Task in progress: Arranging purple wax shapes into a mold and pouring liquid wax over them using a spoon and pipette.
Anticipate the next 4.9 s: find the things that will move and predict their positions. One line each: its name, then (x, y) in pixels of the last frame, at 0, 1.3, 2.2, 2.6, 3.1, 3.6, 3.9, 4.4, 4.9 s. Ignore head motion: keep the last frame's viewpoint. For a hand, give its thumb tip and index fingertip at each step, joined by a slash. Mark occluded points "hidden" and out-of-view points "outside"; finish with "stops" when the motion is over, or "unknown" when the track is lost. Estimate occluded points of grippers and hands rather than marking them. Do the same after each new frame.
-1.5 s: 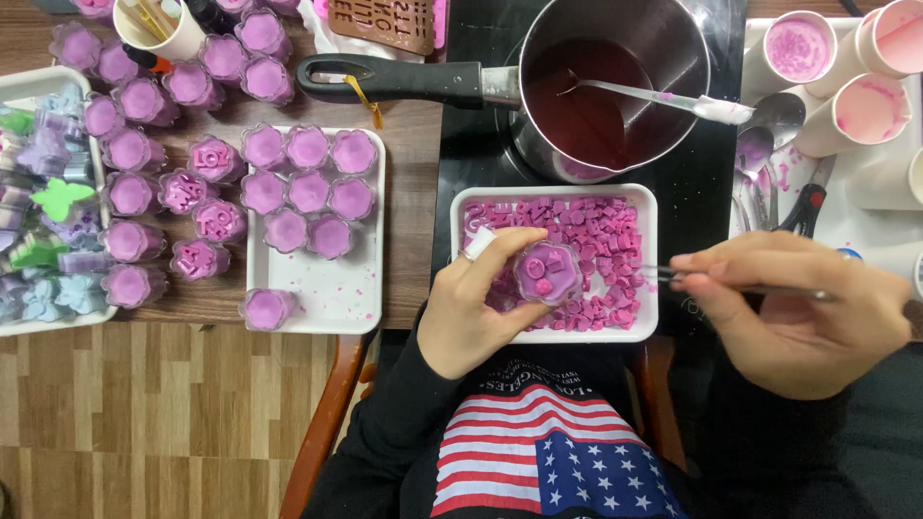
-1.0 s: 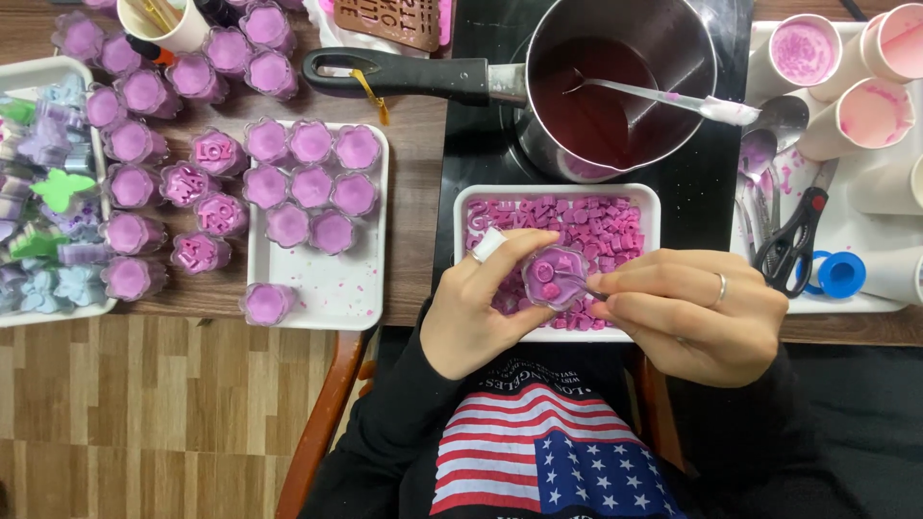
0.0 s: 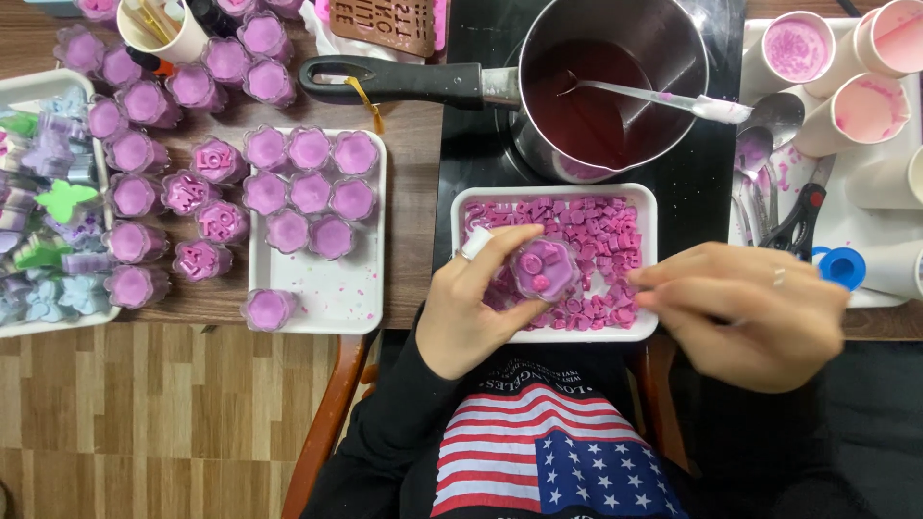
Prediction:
clear flower-shaped cup of purple wax: (544, 270) (529, 254) (533, 254) (534, 254) stops
metal tweezers: (635, 285) (624, 264) (628, 273) (639, 265) (627, 266) (637, 269) (633, 276) (642, 275) (631, 270)
left hand: (549, 300)/(538, 226) (544, 287)/(520, 213) (550, 288)/(524, 212) stops
right hand: (635, 287)/(660, 279) (602, 271)/(608, 258) (600, 270)/(616, 259) (610, 258)/(630, 253) (598, 261)/(618, 251) (614, 268)/(628, 253) (606, 273)/(621, 264) (615, 267)/(631, 260) (605, 264)/(624, 254)

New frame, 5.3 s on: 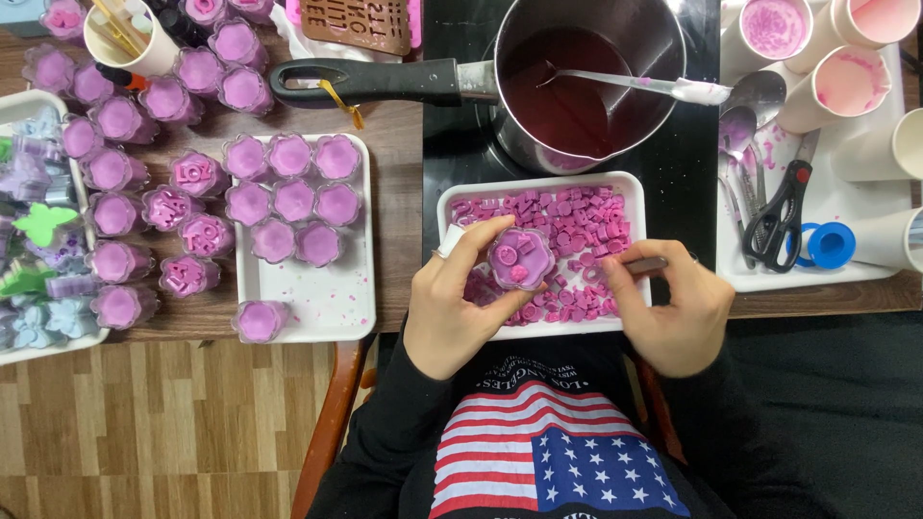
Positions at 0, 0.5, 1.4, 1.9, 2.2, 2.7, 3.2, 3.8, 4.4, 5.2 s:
clear flower-shaped cup of purple wax: (519, 258) (519, 258) (521, 259) (527, 261) (538, 267) (544, 271) (545, 275) (546, 276) (529, 257) (518, 207)
metal tweezers: (636, 265) (623, 265) (601, 264) (640, 262) (621, 288) (573, 288) (580, 296) (583, 299) (609, 266) (606, 269)
left hand: (534, 293)/(508, 217) (538, 294)/(507, 218) (535, 296)/(510, 218) (538, 294)/(515, 219) (546, 300)/(529, 225) (550, 306)/(537, 230) (553, 307)/(539, 233) (556, 306)/(539, 232) (549, 300)/(521, 218) (547, 244)/(507, 167)
right hand: (607, 260)/(624, 252) (597, 268)/(610, 254) (592, 279)/(593, 259) (628, 269)/(635, 252) (623, 305)/(636, 285) (612, 314)/(597, 292) (611, 310)/(615, 293) (606, 319)/(616, 295) (599, 276)/(607, 261) (704, 126)/(729, 83)

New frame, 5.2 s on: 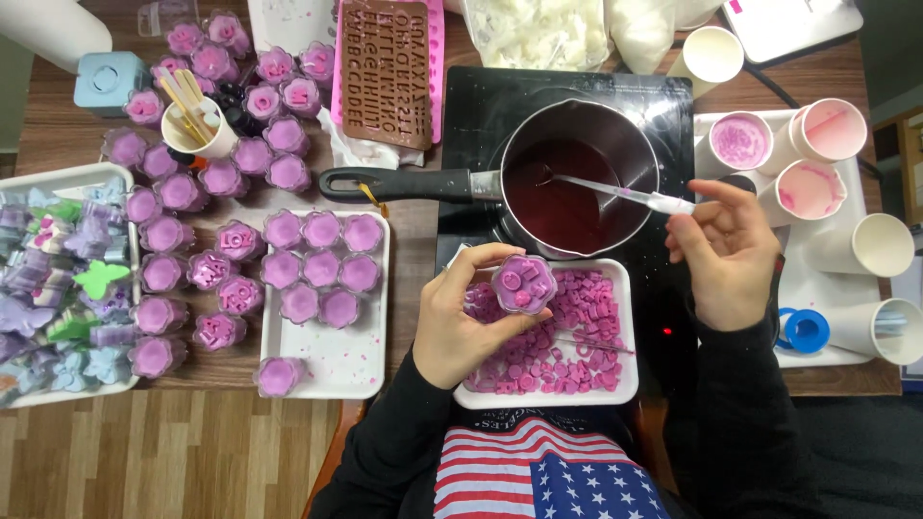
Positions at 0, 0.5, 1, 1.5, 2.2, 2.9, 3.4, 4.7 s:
clear flower-shaped cup of purple wax: (524, 284) (519, 277) (508, 255) (528, 231) stops
long metal spoon with white handle tip: (611, 190) (602, 183) (631, 194) (695, 193) (693, 228) (691, 248) (679, 265) (646, 203)
left hand: (548, 316)/(516, 251) (541, 310)/(510, 246) (534, 286)/(499, 223) (555, 263)/(512, 207) (562, 265)/(518, 208) (562, 265)/(521, 208) (562, 267)/(519, 209) (544, 262)/(517, 201)
right hand: (679, 220)/(699, 187) (644, 201)/(640, 179) (730, 197)/(711, 194) (859, 222)/(830, 228) (862, 261)/(831, 260) (863, 296)/(839, 285) (847, 326)/(836, 307) (721, 205)/(706, 207)

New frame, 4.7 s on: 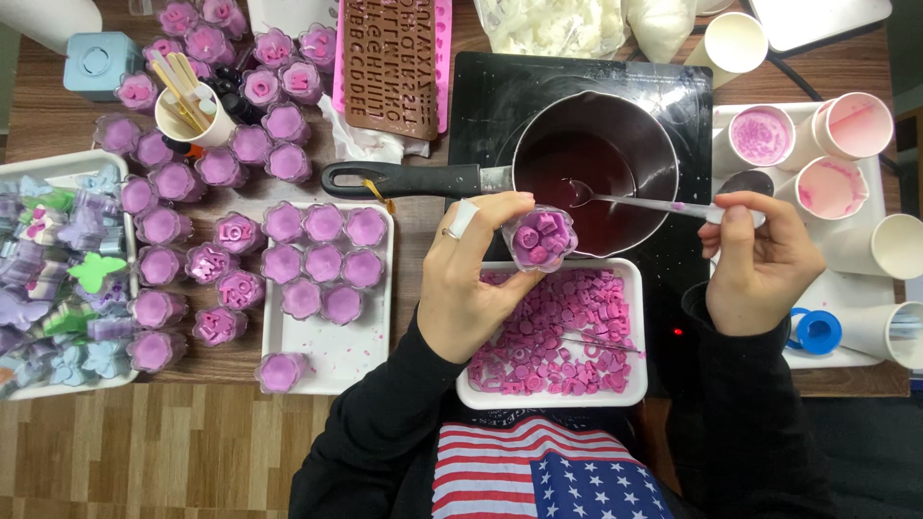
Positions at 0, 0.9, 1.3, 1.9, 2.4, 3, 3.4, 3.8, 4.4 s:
long metal spoon with white handle tip: (663, 206) (713, 218) (708, 244) (690, 283) (691, 303) (729, 219) (677, 202) (668, 196) (723, 179)
right hand: (737, 204)/(721, 205) (887, 246)/(855, 248) (880, 282)/(852, 274) (845, 337)/(845, 334) (824, 380)/(806, 402) (900, 275)/(873, 266) (775, 209)/(759, 207) (738, 193)/(726, 191) (874, 213)/(850, 219)

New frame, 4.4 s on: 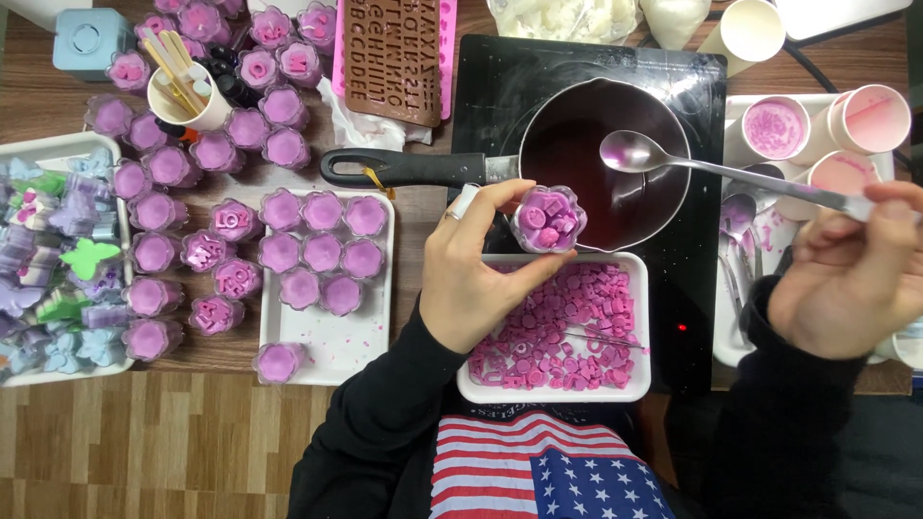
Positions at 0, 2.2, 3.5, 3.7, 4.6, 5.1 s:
long metal spoon with white handle tip: (733, 173) (704, 290) (684, 176) (712, 170) (703, 240) (703, 248)
right hand: (887, 211)/(862, 217) (904, 323)/(879, 316) (806, 190)/(785, 194) (844, 192)/(823, 197) (887, 280)/(855, 278) (902, 294)/(864, 287)

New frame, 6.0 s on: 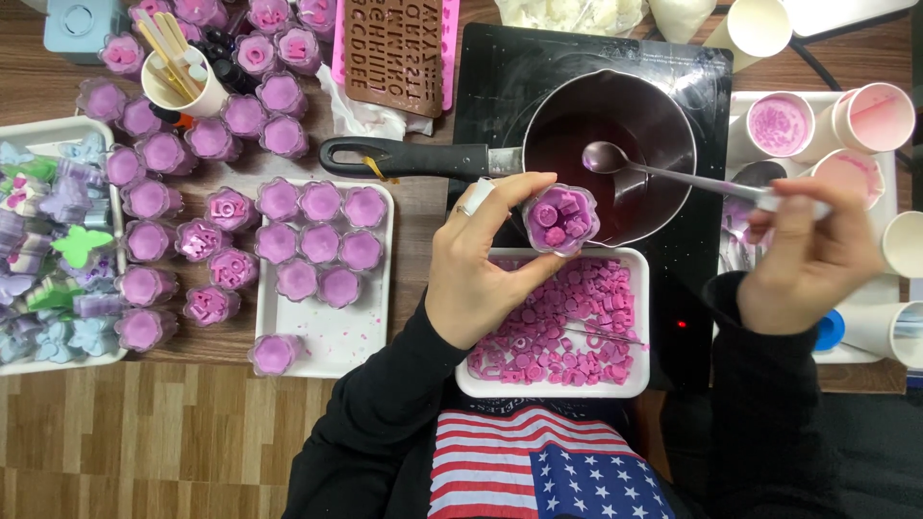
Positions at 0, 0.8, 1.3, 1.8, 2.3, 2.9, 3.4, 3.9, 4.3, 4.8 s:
clear flower-shaped cup of purple wax: (561, 219) (563, 219) (570, 227) (571, 229) (574, 230) (578, 234) (577, 237) (572, 240) (579, 249) (578, 254)
long metal spoon with white handle tip: (699, 180) (711, 161) (725, 199) hidden hidden (727, 250) (773, 207) (707, 172) (685, 177) (683, 177)
left hand: (569, 254)/(549, 179) (572, 263)/(557, 176) (580, 271)/(570, 184) (579, 271)/(571, 183) (584, 273)/(573, 185) (584, 280)/(577, 188) (585, 279)/(578, 190) (585, 282)/(573, 196) (585, 303)/(578, 208) (585, 308)/(581, 214)
right hand: (806, 189)/(785, 192) (848, 180)/(823, 185) (907, 228)/(869, 234) unknown

